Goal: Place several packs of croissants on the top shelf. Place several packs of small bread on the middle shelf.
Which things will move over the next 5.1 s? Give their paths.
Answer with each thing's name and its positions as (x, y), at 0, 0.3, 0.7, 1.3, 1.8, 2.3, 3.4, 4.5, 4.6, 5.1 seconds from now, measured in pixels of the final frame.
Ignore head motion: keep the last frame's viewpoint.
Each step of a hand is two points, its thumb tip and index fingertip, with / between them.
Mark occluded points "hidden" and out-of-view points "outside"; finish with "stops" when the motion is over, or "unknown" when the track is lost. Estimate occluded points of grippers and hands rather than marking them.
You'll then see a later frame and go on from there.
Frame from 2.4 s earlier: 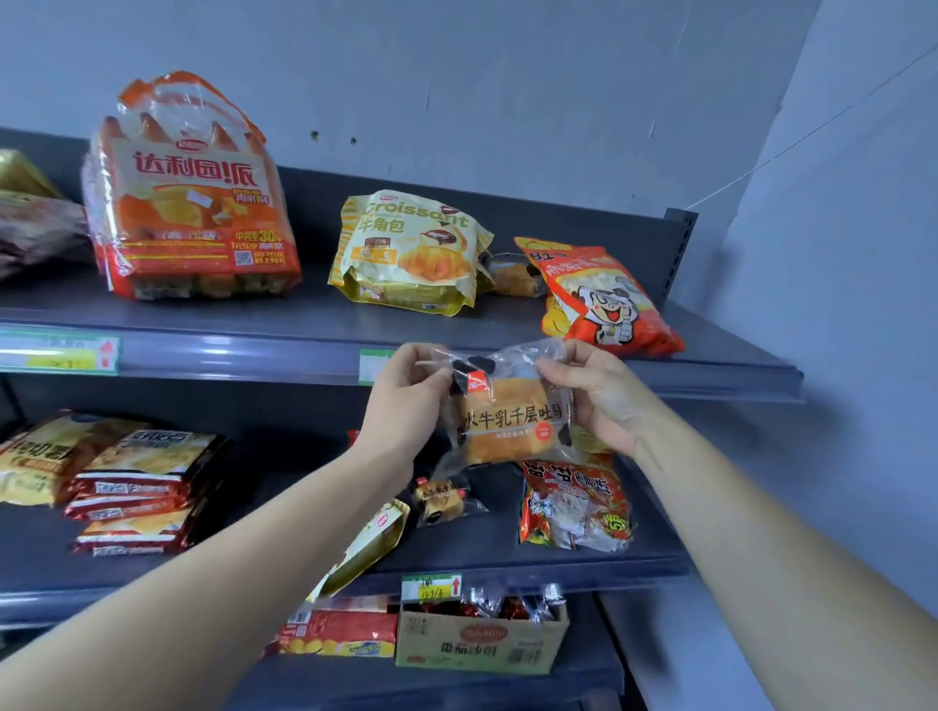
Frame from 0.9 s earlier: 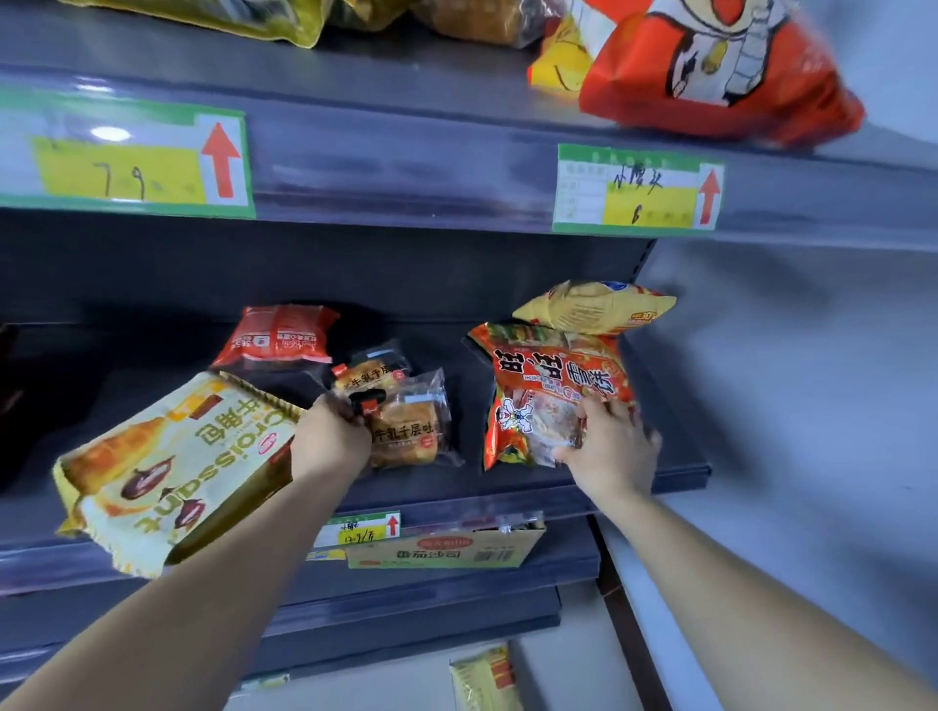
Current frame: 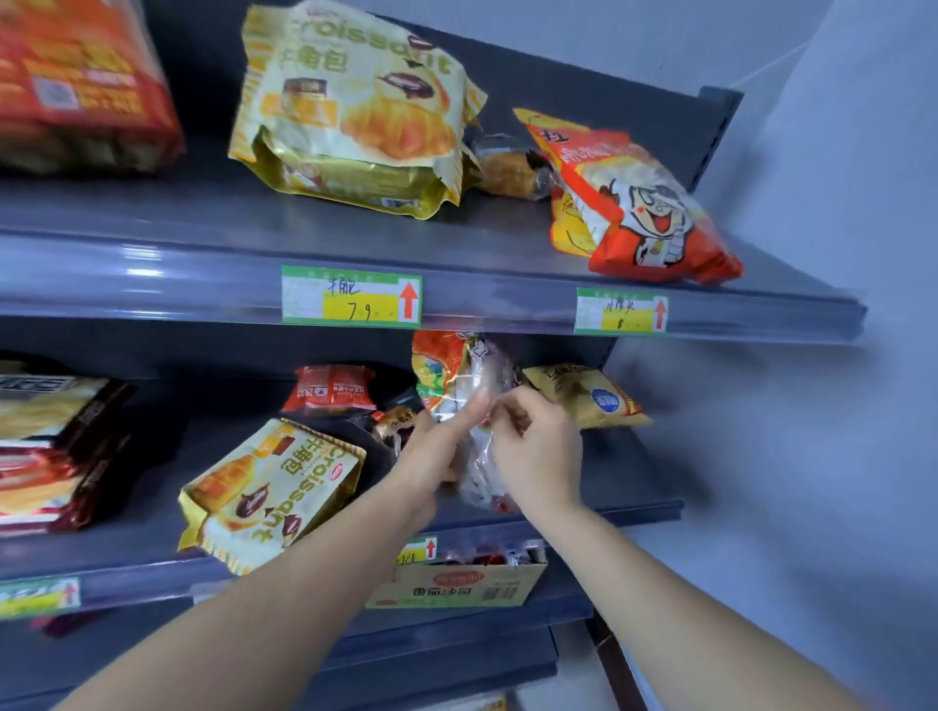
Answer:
red bag of snow crackers: (469, 410) (401, 431) (174, 573) hidden hidden hidden hidden hidden hidden hidden
left hand: (497, 386)/(486, 408) (385, 410)/(394, 418) outside/(66, 561) unknown
right hand: (494, 405)/(490, 417) (375, 463)/(370, 453) (341, 470)/(370, 445) unknown

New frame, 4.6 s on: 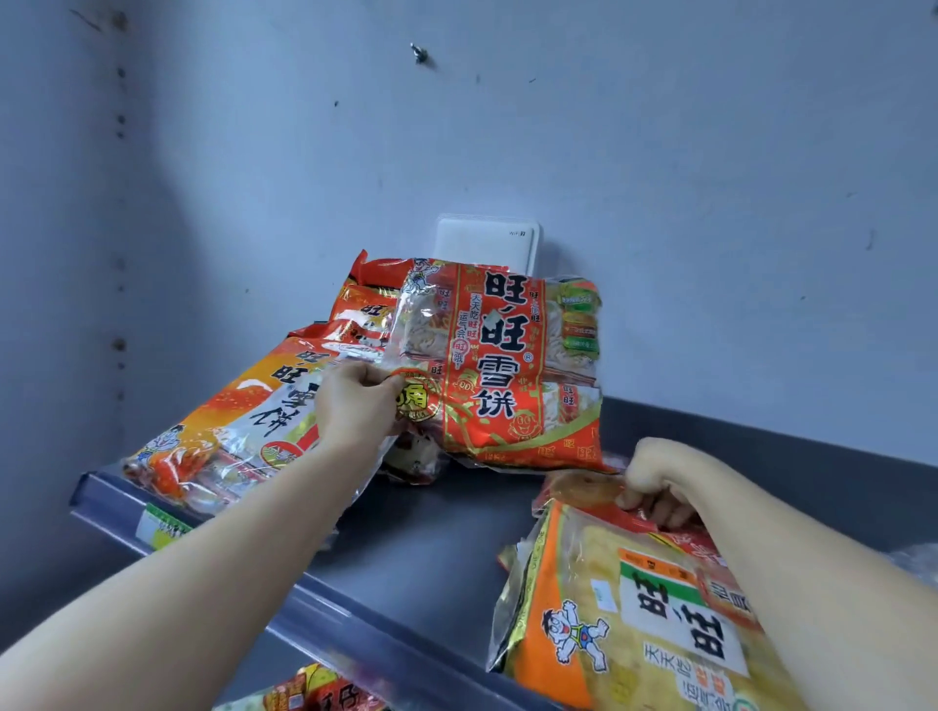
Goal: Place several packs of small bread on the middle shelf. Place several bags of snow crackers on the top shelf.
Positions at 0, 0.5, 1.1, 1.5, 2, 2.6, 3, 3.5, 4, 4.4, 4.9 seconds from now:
red bag of snow crackers: (495, 367) (519, 407) (532, 423) (533, 426) (518, 419) (518, 419) (518, 419) hidden hidden hidden hidden
pink pack of red bean bread: (589, 493) (650, 454) (690, 382) (705, 344) (617, 323) (820, 370) hidden hidden hidden hidden hidden
left hand: (398, 374)/(393, 389) (423, 399)/(418, 410) (514, 473)/(436, 393) (509, 470)/(436, 388) (629, 364)/(612, 372) (828, 482)/(780, 431) unknown
right hand: (625, 512)/(639, 516) (694, 407)/(675, 398) (759, 376)/(756, 367) (783, 344)/(784, 337) (719, 342)/(731, 351) outside unknown

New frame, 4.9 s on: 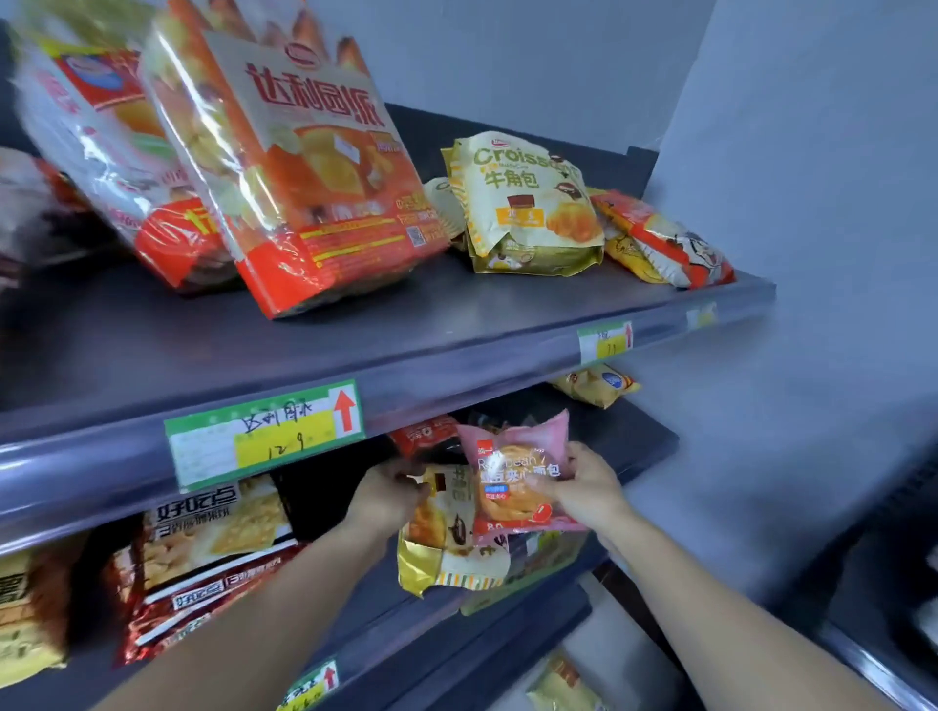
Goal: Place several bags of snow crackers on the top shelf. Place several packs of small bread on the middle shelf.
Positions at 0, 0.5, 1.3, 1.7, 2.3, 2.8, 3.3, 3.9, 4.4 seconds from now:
pink pack of red bean bread: (517, 476) (519, 454) (493, 488) stops
pale yellow croissant bag: (451, 531) (448, 529) (463, 481) (557, 525) (789, 366) (745, 198) (632, 213) (703, 202) (697, 201)
clear pack of layered toast: hidden hidden (588, 225) (588, 225) (588, 225) (588, 225) (588, 225) (559, 216) (585, 216)
red snack bag with cartoon boy: (663, 240) (663, 240) (663, 240) (663, 240) (663, 240) (663, 240) (670, 246) (708, 241) (708, 241)
left hand: (424, 486)/(423, 476) (423, 512)/(401, 527) (422, 531)/(433, 554) (492, 571)/(429, 606) (658, 386)/(644, 399) (603, 201)/(604, 215) (530, 206)/(521, 202) (657, 211)/(595, 158) (648, 216)/(582, 164)
right hand: (520, 483)/(538, 462) (524, 440)/(535, 439) (532, 433)/(499, 453) (589, 505)/(575, 454) (742, 320)/(733, 289) (731, 175)/(709, 171) (674, 193)/(664, 186) (573, 239)/(564, 206) (606, 197)/(600, 193)

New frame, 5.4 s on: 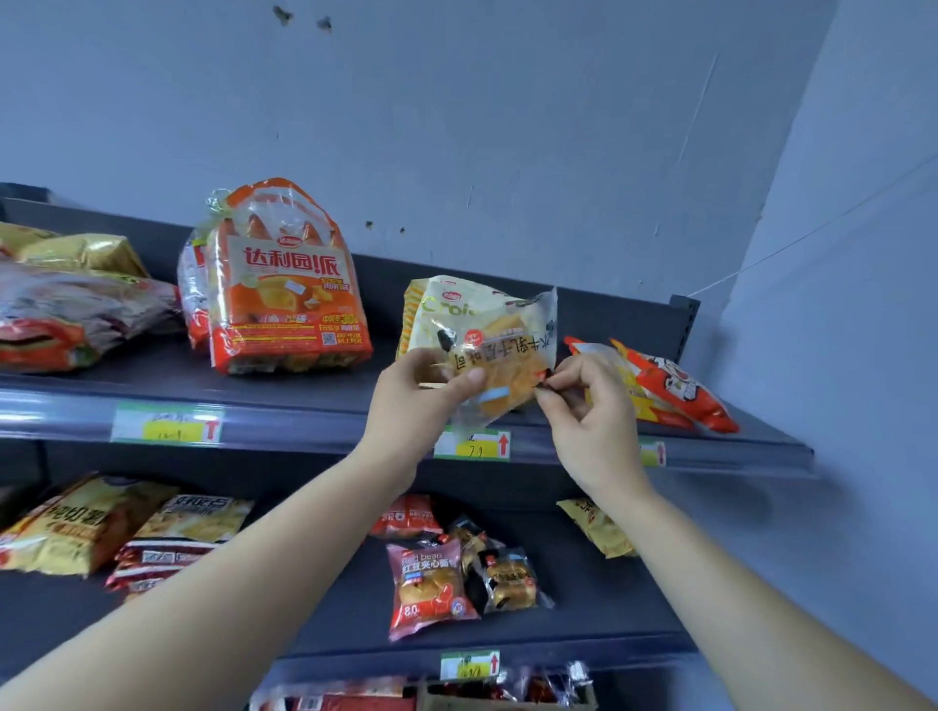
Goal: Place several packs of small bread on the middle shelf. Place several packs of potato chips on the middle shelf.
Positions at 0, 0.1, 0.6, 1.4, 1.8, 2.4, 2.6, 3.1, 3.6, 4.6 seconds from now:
clear pack of layered toast: (498, 361) (482, 401) (408, 582) (478, 544) (489, 544) (482, 543) (480, 542) (480, 542) hidden hidden
yellow potato chip bag: (598, 526) (598, 526) (598, 526) (618, 521) (621, 533) (478, 495) (355, 530) (10, 584) outside outside
left hand: (480, 370)/(458, 366) (455, 404)/(444, 405) (366, 587)/(361, 596) (446, 554)/(453, 548) (460, 548)/(459, 542) (445, 497)/(442, 526) (335, 495)/(344, 516) outside outside outside
right hand: (540, 389)/(553, 393) (526, 424)/(538, 429) (492, 575)/(497, 586) (600, 543)/(604, 561) (601, 547)/(604, 558) (474, 525)/(469, 522) (392, 584)/(381, 572) (151, 575)/(118, 578) outside outside

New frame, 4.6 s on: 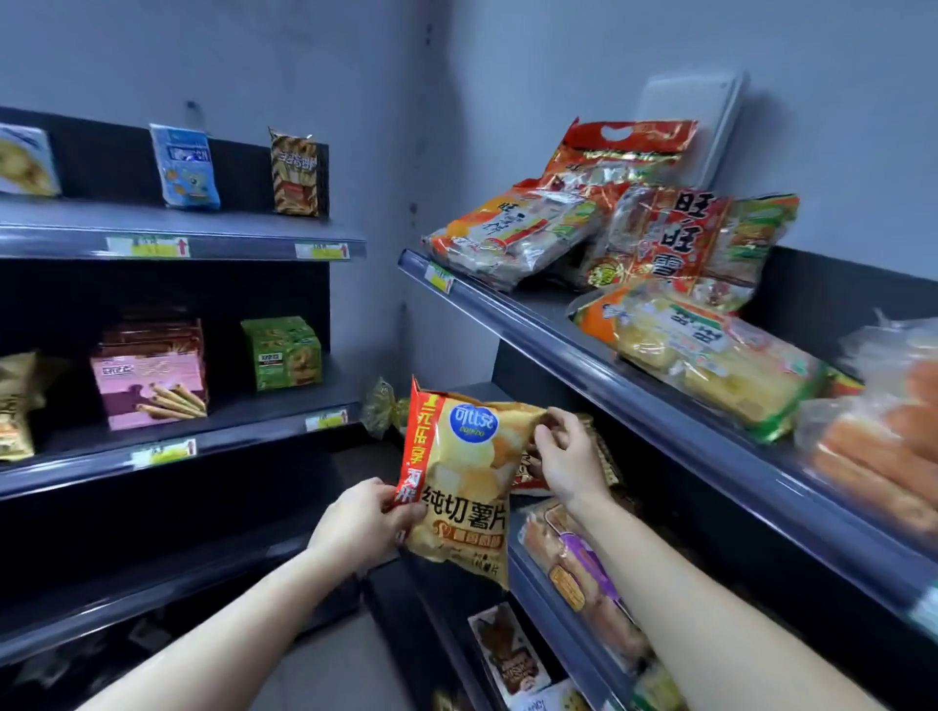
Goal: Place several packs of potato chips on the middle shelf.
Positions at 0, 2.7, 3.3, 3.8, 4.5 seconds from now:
yellow potato chip bag: (466, 481) hidden hidden hidden (502, 391)
green pie bag with gold tied top: (387, 410) (470, 411) (445, 389) (403, 386) (455, 396)
left hand: (426, 505)/(411, 519) (466, 393)/(462, 391) (442, 384)/(444, 392) (402, 367)/(418, 382) (471, 434)/(596, 439)
right hand: (538, 426)/(540, 410) (500, 410)/(505, 410) (468, 395)/(476, 404) (438, 380)/(482, 399) (569, 501)/(744, 501)

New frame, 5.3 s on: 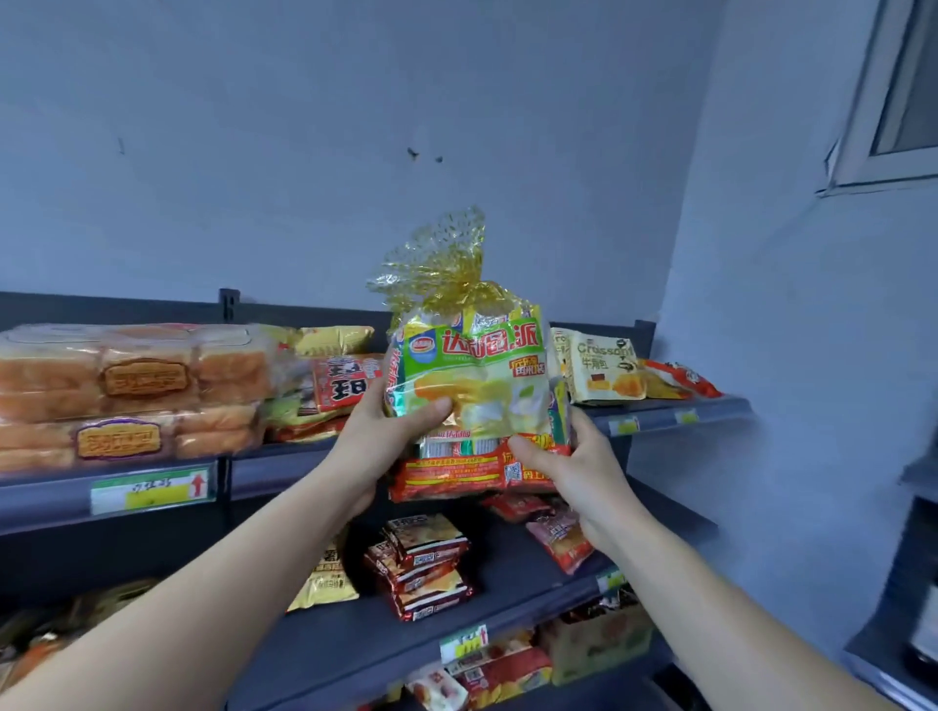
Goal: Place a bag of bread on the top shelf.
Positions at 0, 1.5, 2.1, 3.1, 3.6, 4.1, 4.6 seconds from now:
green pie bag with gold tied top: (473, 393) (548, 357) (554, 358) (550, 361) (550, 361) hidden hidden
red bag of snow crackers: hidden (388, 384) (394, 359) (386, 462) (338, 494) (53, 511) outside
left hand: (452, 406)/(428, 379) (496, 375)/(450, 353) (364, 355)/(377, 347) unknown
right hand: (507, 439)/(530, 405) (538, 379)/(534, 355) (511, 380)/(508, 366) (463, 422)/(415, 436) (407, 438)/(393, 404) (176, 435)/(209, 402) outside

